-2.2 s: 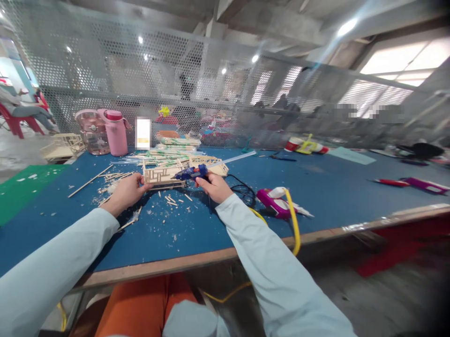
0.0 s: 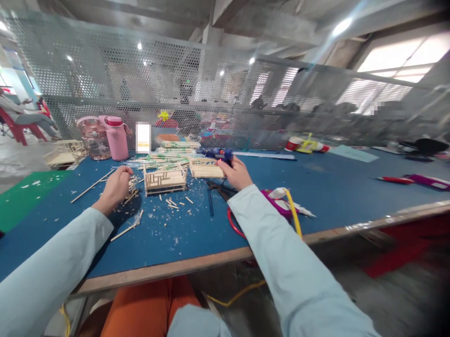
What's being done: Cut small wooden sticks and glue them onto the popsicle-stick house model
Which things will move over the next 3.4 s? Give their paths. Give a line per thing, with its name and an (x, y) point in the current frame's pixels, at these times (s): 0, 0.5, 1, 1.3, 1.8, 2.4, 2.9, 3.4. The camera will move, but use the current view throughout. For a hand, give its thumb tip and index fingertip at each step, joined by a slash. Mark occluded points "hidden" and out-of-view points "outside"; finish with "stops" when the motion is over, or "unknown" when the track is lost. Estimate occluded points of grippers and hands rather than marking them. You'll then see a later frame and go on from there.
blue hot glue gun: (220, 155) (209, 162) (213, 166) stops
left hand: (129, 176)/(135, 174) (141, 167)/(149, 156) (174, 172)/(185, 158) (176, 171)/(184, 154) (136, 174)/(141, 167) (140, 180)/(147, 170) stops
right hand: (218, 162)/(214, 158) (208, 161)/(205, 154) (172, 178)/(167, 180) (173, 176)/(170, 176) (177, 177)/(174, 181) (172, 178)/(170, 179) (172, 178)/(170, 178) (176, 178)/(171, 175)

